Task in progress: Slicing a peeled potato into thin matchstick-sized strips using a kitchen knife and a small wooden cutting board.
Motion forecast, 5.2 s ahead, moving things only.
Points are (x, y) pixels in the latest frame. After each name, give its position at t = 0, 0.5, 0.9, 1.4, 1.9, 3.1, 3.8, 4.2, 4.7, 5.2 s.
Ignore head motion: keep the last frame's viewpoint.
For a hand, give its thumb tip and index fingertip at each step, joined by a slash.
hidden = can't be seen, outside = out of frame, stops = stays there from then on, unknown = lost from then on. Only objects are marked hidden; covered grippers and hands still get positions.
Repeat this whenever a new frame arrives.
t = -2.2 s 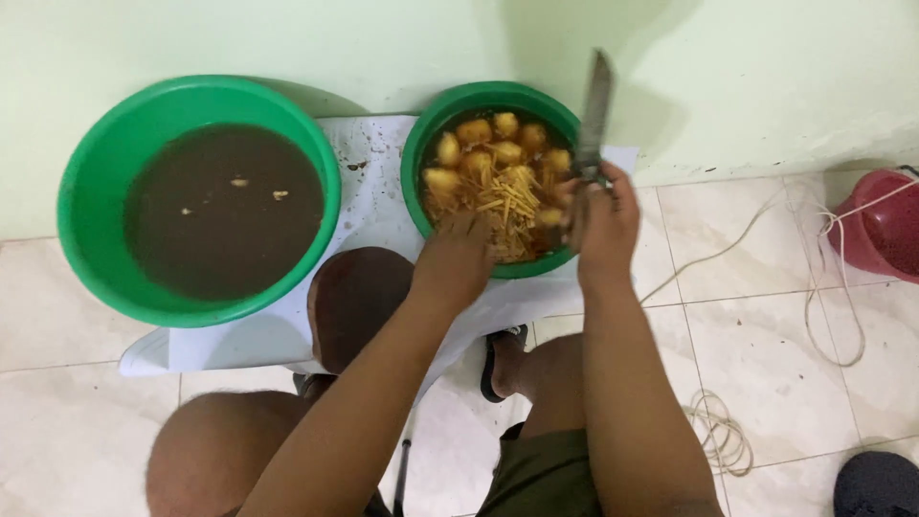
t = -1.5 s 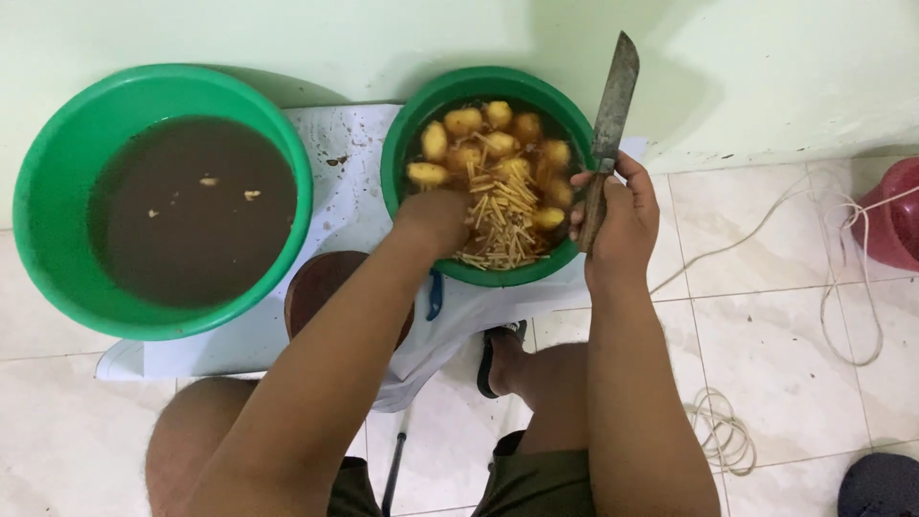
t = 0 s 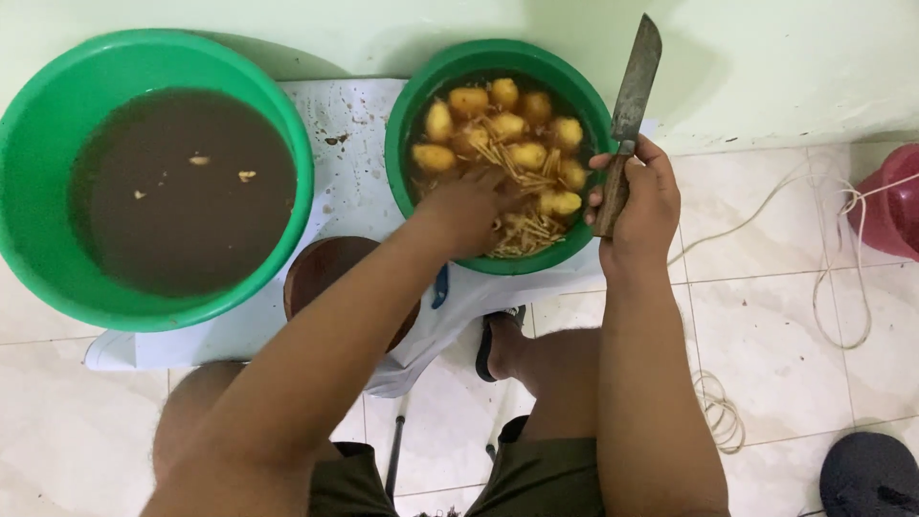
kitchen knife with wooden handle: (626, 132) (612, 133) (610, 134) (608, 129) (606, 132) (605, 131) (606, 129) (598, 126) (595, 125) (610, 125)
pile of thin potato strips: (520, 215) (508, 226) (514, 231) (525, 221) (506, 225) (514, 215) (507, 198) (444, 208) (446, 204) (500, 222)
oblong peeled potato: hidden hidden hidden hidden (501, 172) (508, 144) stops
left hand: (500, 237)/(514, 201) (519, 198)/(515, 184) (511, 205)/(513, 173) (514, 215)/(512, 182) (499, 190)/(502, 144) (487, 213)/(483, 174) (498, 203)/(495, 159) (541, 240)/(521, 176) (535, 219)/(535, 195) (503, 229)/(513, 187)
right hand: (634, 167)/(625, 139) (621, 164)/(612, 139) (619, 166)/(610, 141) (616, 162)/(608, 136) (616, 162)/(606, 136) (614, 161)/(606, 136) (615, 159)/(607, 136) (605, 158)/(598, 135) (606, 155)/(596, 132) (620, 158)/(611, 132)

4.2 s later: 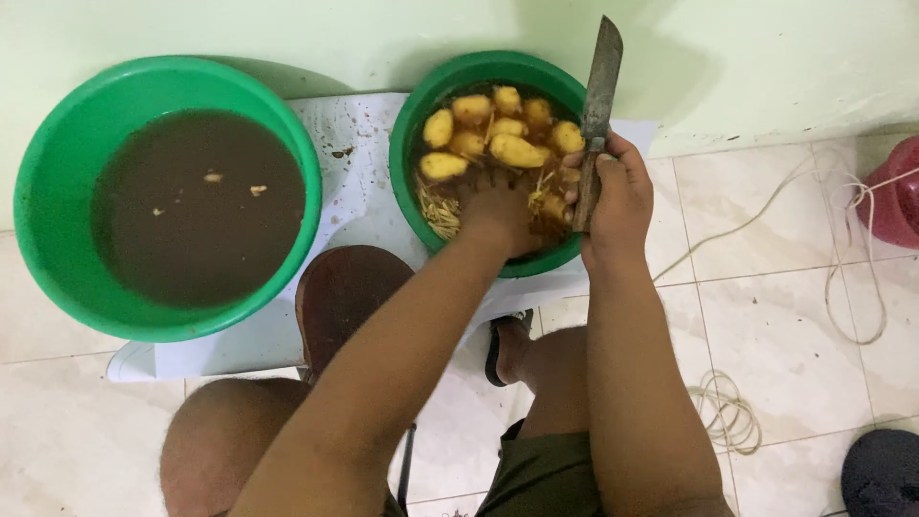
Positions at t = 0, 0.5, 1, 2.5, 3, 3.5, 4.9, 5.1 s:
kitchen knife with wooden handle: (595, 129) (592, 129) (606, 129) (618, 129) (616, 129) (612, 128) (458, 218) (408, 277)
pile of thin potato strips: (448, 214) (450, 210) (503, 225) (487, 230) (451, 208) stops
left hand: (544, 242)/(522, 181) (538, 222)/(537, 198) (506, 233)/(515, 192) (510, 199)/(520, 165) (554, 214)/(555, 190) (557, 190)/(554, 187) (389, 196)/(397, 188) (360, 258)/(367, 242)
right hand: (602, 160)/(594, 138) (603, 157)/(593, 136) (617, 159)/(607, 135) (627, 160)/(620, 137) (624, 160)/(617, 137) (621, 157)/(613, 136) (471, 247)/(464, 212) (433, 318)/(413, 288)

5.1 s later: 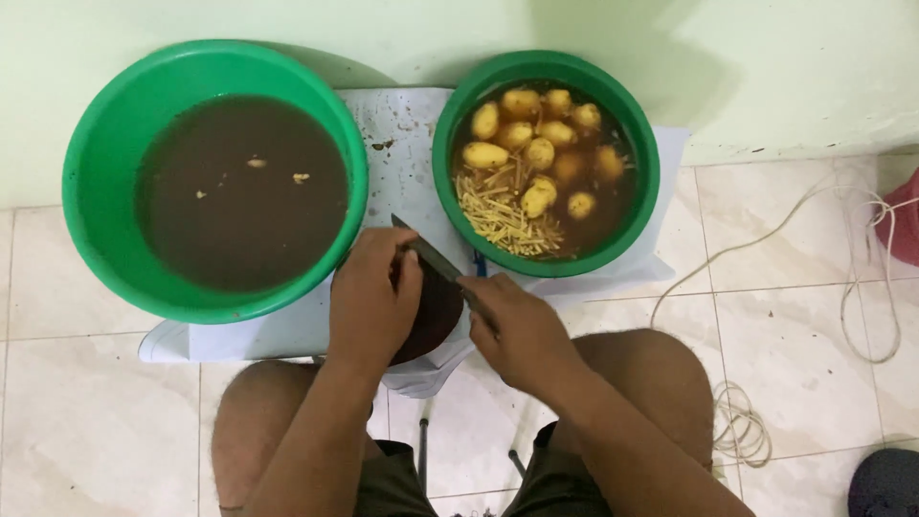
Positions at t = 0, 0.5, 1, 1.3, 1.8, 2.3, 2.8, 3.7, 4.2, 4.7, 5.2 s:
kitchen knife with wooden handle: (448, 273) (434, 302) stops
pile of thin potato strips: (500, 215) (500, 215) (500, 215) (488, 207) (486, 205) (482, 202) (481, 201) (528, 187) (510, 182) stops
left hand: (406, 252)/(414, 236) (442, 251)/(443, 235) (438, 239)/(442, 227) (443, 234)/(448, 222) (448, 232)/(453, 220) (441, 235)/(448, 222) (440, 235)/(447, 226) (441, 229)/(448, 219) (444, 233)/(453, 223) stops
right hand: (476, 315)/(456, 284) (496, 231)/(495, 204) (516, 183)/(519, 153) (472, 197)/(515, 170) (474, 193)/(500, 168) (468, 200)/(489, 173) (470, 215)/(473, 169) (534, 154)/(527, 127) (572, 197)/(565, 180) (518, 202)/(535, 157) (521, 193)/(527, 157)

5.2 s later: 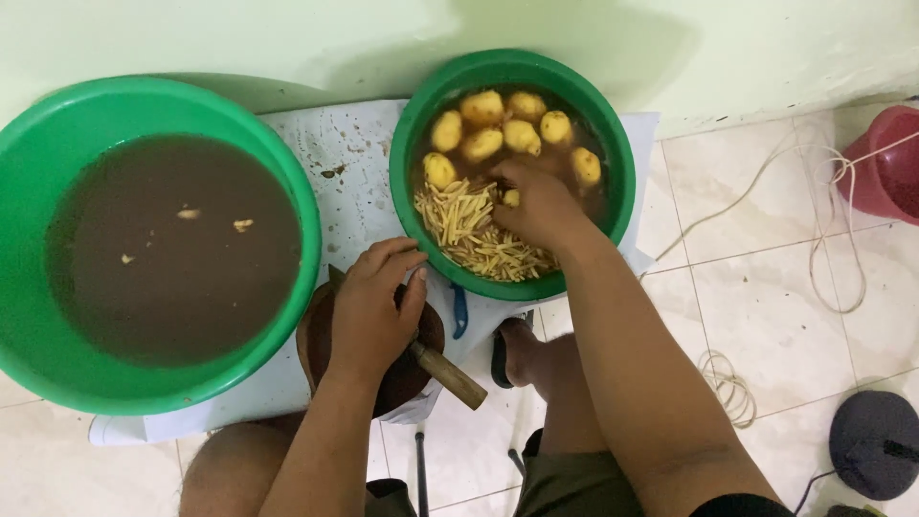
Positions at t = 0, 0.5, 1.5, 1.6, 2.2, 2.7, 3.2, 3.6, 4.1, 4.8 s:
knobbly peeled potato: hidden (488, 189) (532, 216) (532, 216) (521, 213) (592, 135) (542, 174) (516, 186) (557, 136) (570, 129)
right hand: (493, 211)/(495, 169) (502, 198)/(504, 175) (557, 173)/(552, 160) (559, 183)/(552, 175) (518, 234)/(527, 194) (586, 150)/(609, 121) (531, 195)/(534, 154) (503, 203)/(506, 172) (556, 153)/(573, 113) (571, 152)/(603, 114)

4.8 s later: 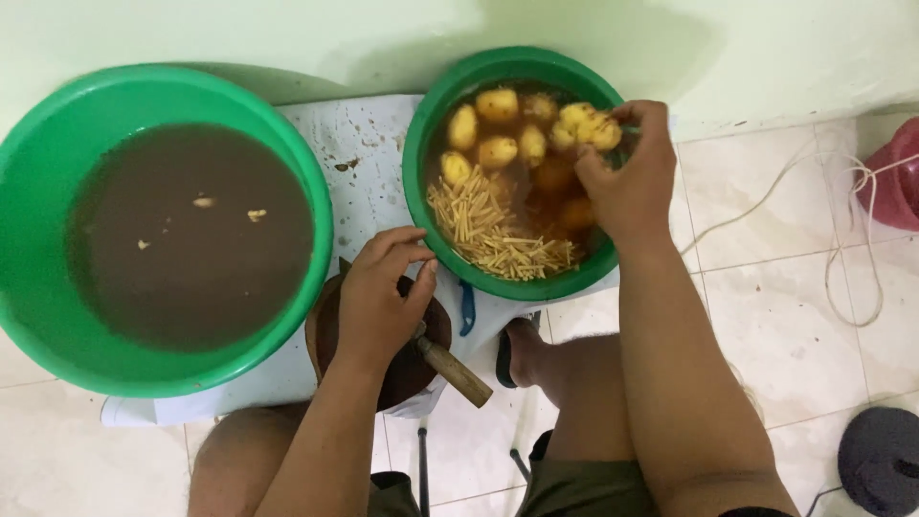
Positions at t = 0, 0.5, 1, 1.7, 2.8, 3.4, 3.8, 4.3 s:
kitchen knife with wooden handle: (419, 337) (419, 337) (419, 337) (419, 337) (437, 358) (413, 421) (419, 405) (420, 412)
knobbly peeled potato: (586, 128) (552, 145) (414, 274) (400, 352) (372, 358) (388, 354) stops
left hand: (427, 257)/(432, 256) (434, 259)/(423, 266) (393, 279)/(371, 234) (423, 358)/(389, 318) (377, 366)/(350, 339) (384, 365)/(363, 338) stops
right hand: (586, 151)/(620, 113) (552, 165)/(577, 130) (441, 291)/(424, 253) (425, 334)/(425, 329) (447, 395)/(456, 368) (436, 435)/(431, 463) (441, 417)/(438, 446) (437, 417)/(441, 446)

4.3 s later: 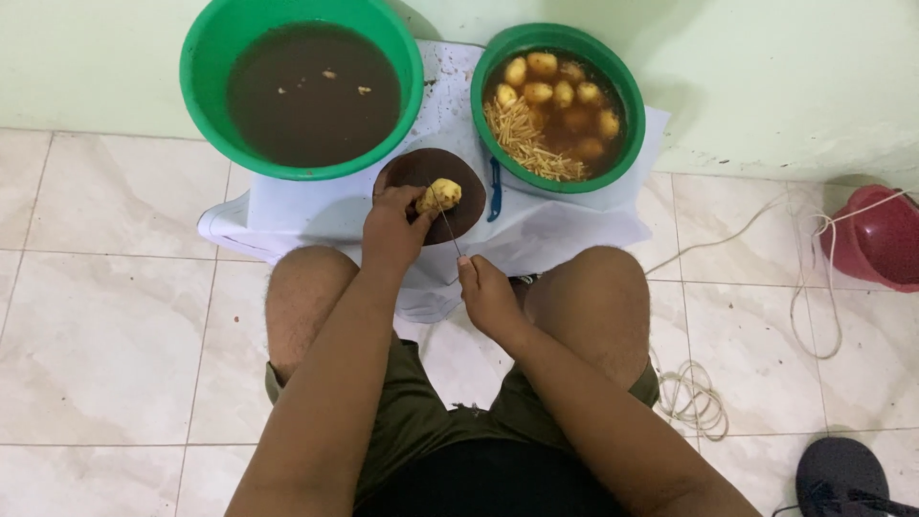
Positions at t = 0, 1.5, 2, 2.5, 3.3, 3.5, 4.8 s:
kitchen knife with wooden handle: (455, 244) (496, 201) (520, 195) (521, 202) (519, 198) (537, 183) (478, 212)
knobbly peeled potato: (438, 197) (421, 201) (423, 186) (419, 191) (416, 193) (416, 193) (437, 192)
peeled potato half: hidden (463, 178) (463, 178) (463, 178) (466, 173) (503, 145) (523, 132)
left hand: (429, 212)/(422, 190) (422, 217)/(415, 185) (429, 201)/(417, 170) (422, 202)/(418, 178) (466, 190)/(453, 161) (496, 160)/(495, 137) (434, 201)/(429, 179)
right hand: (466, 255)/(463, 284) (509, 215)/(495, 247) (531, 209)/(516, 237) (530, 213)/(519, 243) (528, 211)/(517, 237) (543, 197)/(525, 225) (495, 231)/(486, 206)

